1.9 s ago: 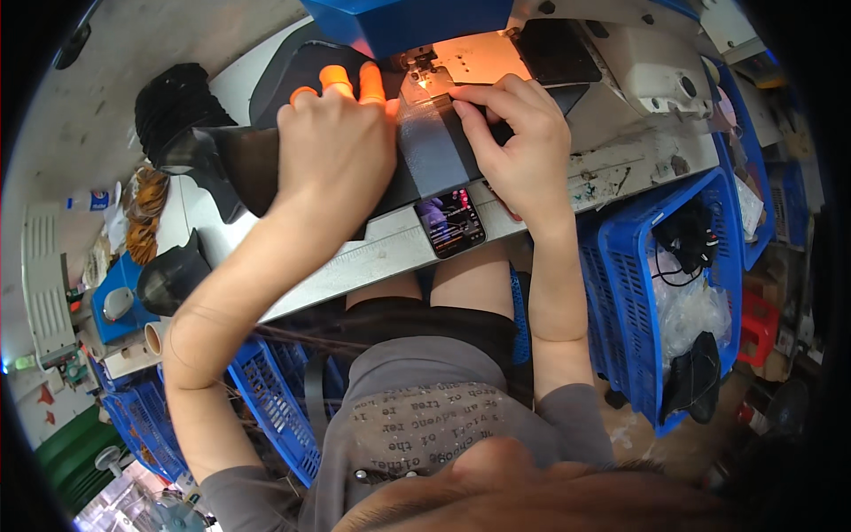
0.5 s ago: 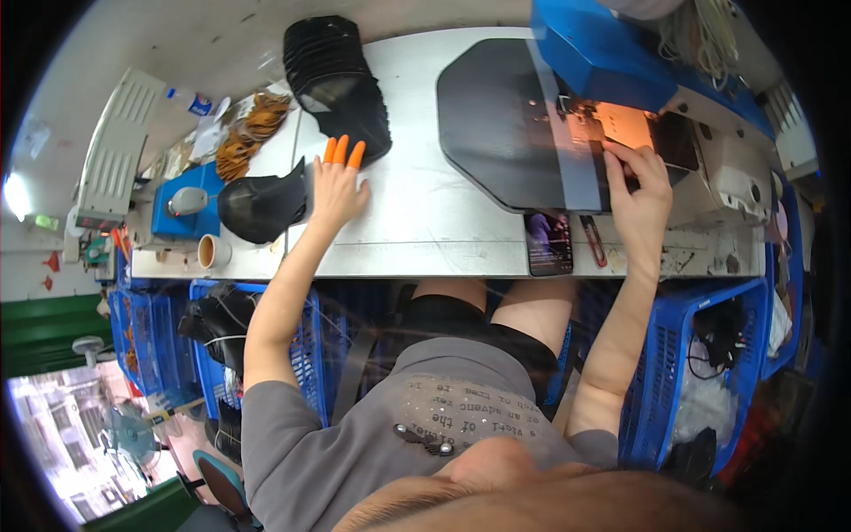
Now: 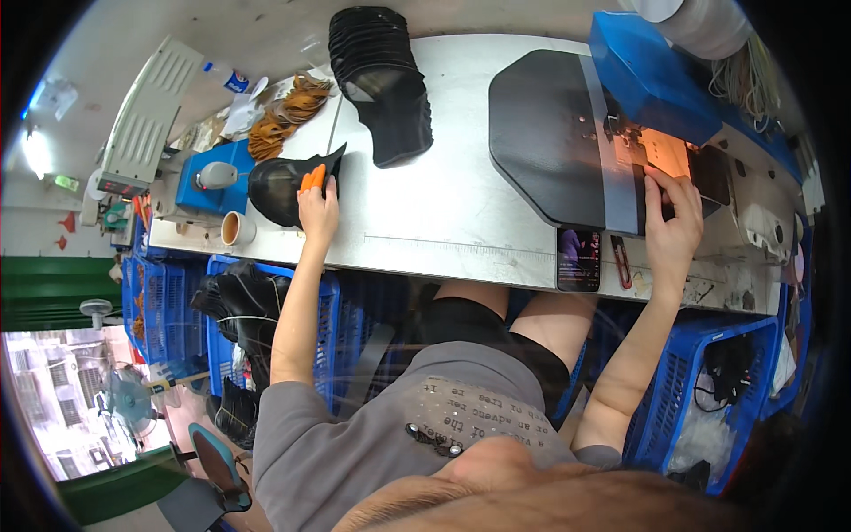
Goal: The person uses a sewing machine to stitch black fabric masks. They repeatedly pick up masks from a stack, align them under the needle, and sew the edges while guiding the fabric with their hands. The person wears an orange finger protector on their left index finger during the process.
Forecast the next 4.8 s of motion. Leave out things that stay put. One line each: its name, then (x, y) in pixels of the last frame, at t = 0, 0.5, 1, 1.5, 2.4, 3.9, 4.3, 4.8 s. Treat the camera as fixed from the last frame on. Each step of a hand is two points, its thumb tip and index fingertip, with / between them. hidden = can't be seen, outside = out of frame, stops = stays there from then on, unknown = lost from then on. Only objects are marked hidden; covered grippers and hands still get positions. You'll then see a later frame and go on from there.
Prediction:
black fabric piece: (289, 189) (301, 177) (357, 174) (488, 255) (303, 172) stops
black fabric piece: (391, 109) (391, 109) (391, 109) (391, 109) (391, 109) (521, 76) (524, 70) (532, 58)
left hand: (335, 177)/(322, 171) (311, 165)/(316, 180) (336, 162)/(335, 181) (463, 219)/(446, 227) (401, 154)/(405, 137) (573, 155)/(586, 141) (565, 144)/(587, 132) (565, 127)/(590, 123)
right hand: (650, 182)/(651, 172) (651, 180)/(653, 168) (652, 181)/(652, 170) (514, 247)/(522, 226) (626, 201)/(627, 192) (610, 156)/(622, 150) (613, 152)/(620, 144) (621, 154)/(624, 143)

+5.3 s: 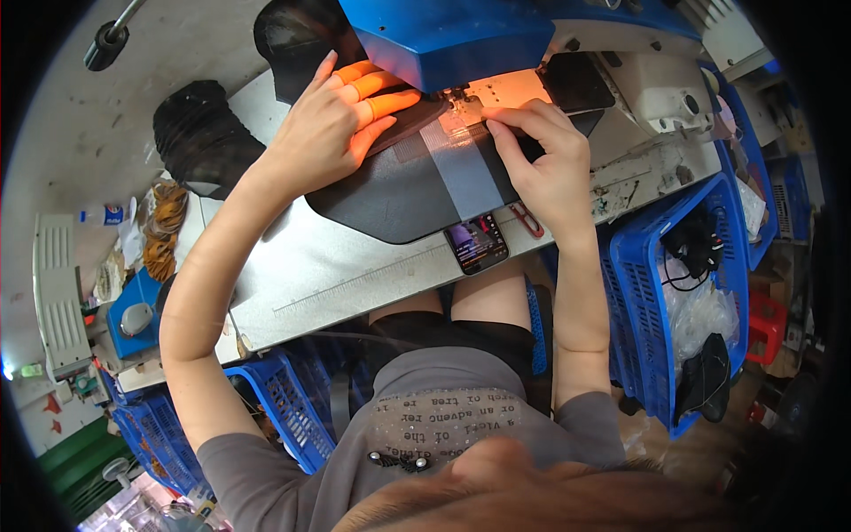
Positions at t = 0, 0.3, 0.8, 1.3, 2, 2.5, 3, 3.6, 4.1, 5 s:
black fabric piece: (326, 66) (321, 70) (304, 91) (325, 145) (322, 119) (288, 131) (311, 178) (313, 225) (161, 291) (185, 302)
black fabric piece: (215, 162) (215, 162) (215, 162) (215, 162) (215, 162) (215, 162) (215, 162) (215, 162) (215, 162) (207, 177)
left hand: (382, 118)/(404, 99) (380, 118)/(406, 100) (390, 123)/(401, 97) (400, 143)/(409, 109) (389, 136)/(403, 99) (393, 119)/(389, 91) (413, 117)/(385, 109) (418, 234)/(391, 168) (222, 281)/(199, 266) (255, 164)/(244, 151)

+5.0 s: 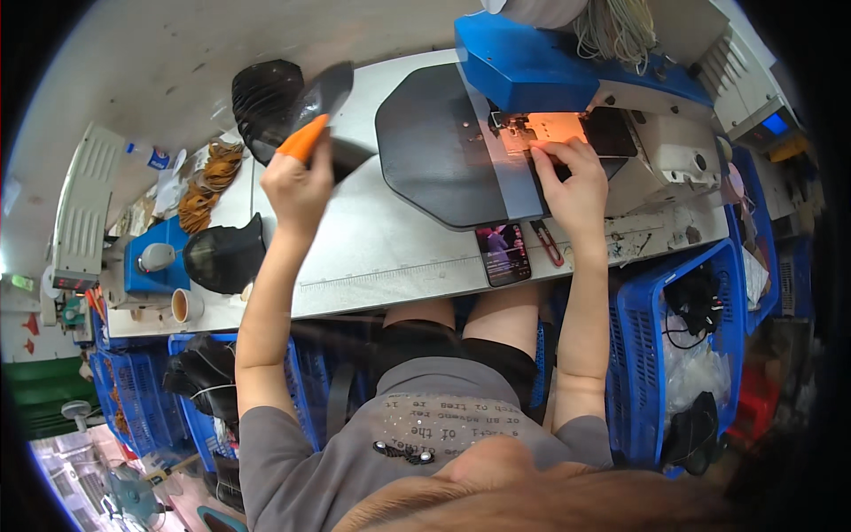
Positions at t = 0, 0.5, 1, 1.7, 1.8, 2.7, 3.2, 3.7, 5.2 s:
black fabric piece: (319, 122) (401, 121) (415, 106) (418, 86) (416, 86) (414, 145) (411, 116) (395, 163) (223, 248)
left hand: (337, 139)/(330, 126) (481, 182)/(485, 147) (477, 168)/(478, 136) (467, 149)/(476, 127) (464, 149)/(473, 126) (473, 159)/(479, 136) (458, 142)/(463, 127) (476, 152)/(461, 140) (323, 199)/(324, 181)
right hand: (535, 154)/(538, 152) (511, 164)/(522, 151) (509, 149)/(517, 137) (550, 155)/(552, 149) (550, 158)/(551, 152) (544, 158)/(545, 152) (545, 159)/(545, 155) (544, 158)/(545, 154) (549, 157)/(548, 149)

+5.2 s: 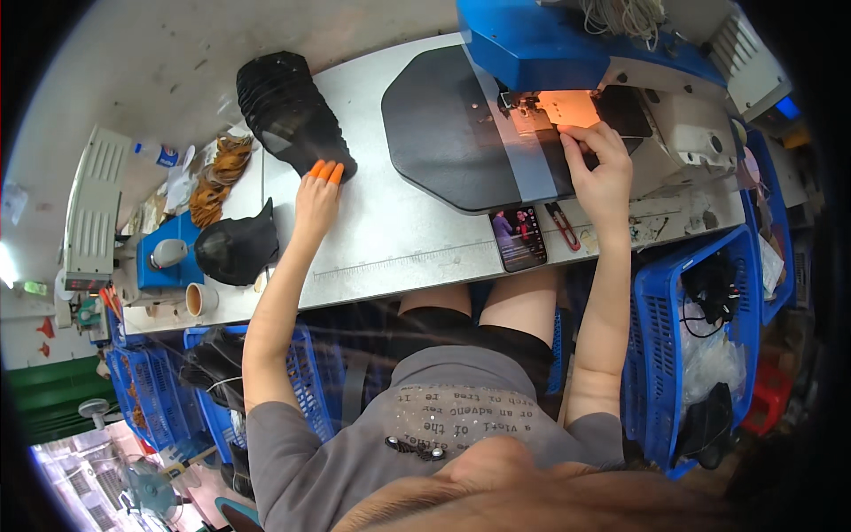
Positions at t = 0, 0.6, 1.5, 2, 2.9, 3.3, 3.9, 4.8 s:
black fabric piece: (300, 133) (411, 96) (427, 83) (421, 76) (418, 131) (428, 104) (405, 129) (280, 184)
left hand: (338, 186)/(339, 167) (482, 162)/(484, 146) (488, 147)/(493, 118) (478, 136)/(488, 111) (497, 143)/(494, 117) (479, 133)/(484, 111) (482, 129)/(479, 98) (334, 214)/(340, 181)
right hand: (566, 140)/(564, 132) (534, 152)/(540, 143) (522, 128)/(531, 118) (550, 133)/(552, 126) (561, 139)/(562, 134) stops

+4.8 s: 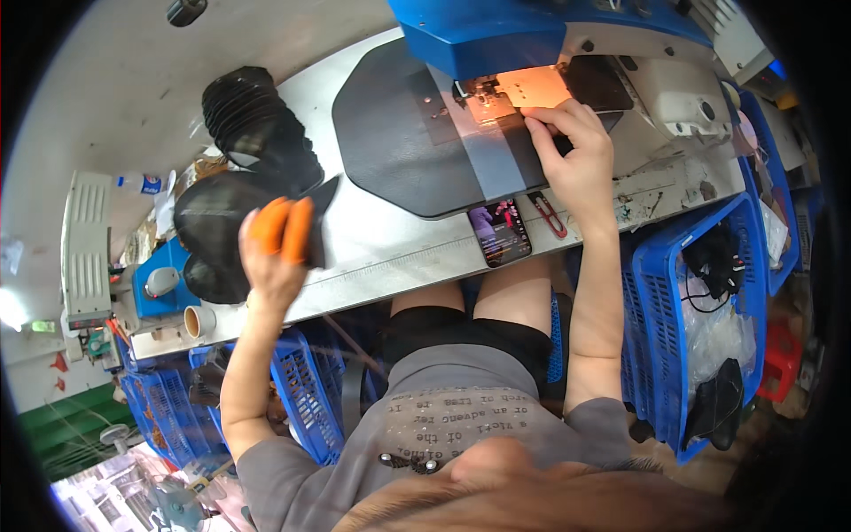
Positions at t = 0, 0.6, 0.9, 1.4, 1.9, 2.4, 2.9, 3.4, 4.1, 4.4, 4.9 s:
black fabric piece: (239, 215) (216, 267) stops
black fabric piece: (273, 149) (273, 149) (260, 148) (362, 105) (360, 103) (356, 82) (350, 103) (371, 138) (346, 136) (378, 149) (239, 227)
left hand: (304, 231)/(301, 199) (305, 194)/(304, 172) (277, 150)/(269, 144) (457, 161)/(459, 133) (458, 145)/(453, 112) (439, 129)/(444, 100) (442, 124)/(441, 94) (439, 140)/(445, 115) (443, 117)/(433, 90) (464, 122)/(438, 95) (296, 243)/(290, 214)
right hand: (531, 122)/(530, 116) (531, 121)/(530, 114) (530, 120)/(530, 114) (502, 141)/(509, 129) (485, 117)/(491, 102) (510, 115)/(510, 105) (523, 121)/(523, 115) (521, 120)/(521, 116) (521, 120)/(523, 117) stops

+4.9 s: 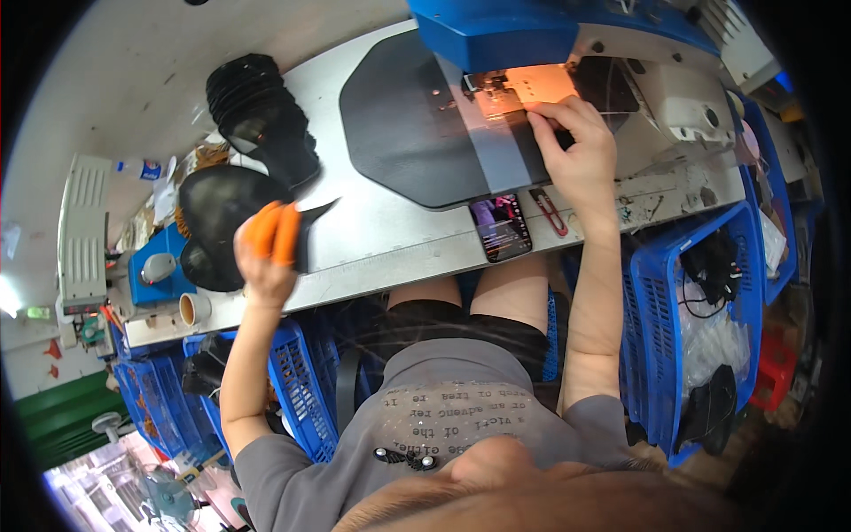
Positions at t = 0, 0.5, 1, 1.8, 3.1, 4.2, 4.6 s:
black fabric piece: (239, 213) (218, 263) stops
black fabric piece: (270, 136) (270, 136) (336, 111) (362, 98) (360, 128) (350, 138) (370, 148)
left hand: (295, 232)/(291, 203) (302, 195)/(298, 170) (372, 125)/(347, 138) (461, 132)/(460, 102) (462, 119)/(454, 95) (461, 115)/(438, 93) (469, 113)/(443, 87)
right hand: (533, 117)/(533, 111) (537, 115)/(536, 111) (525, 118)/(528, 114) (491, 106)/(503, 98) (535, 114)/(537, 109) stops

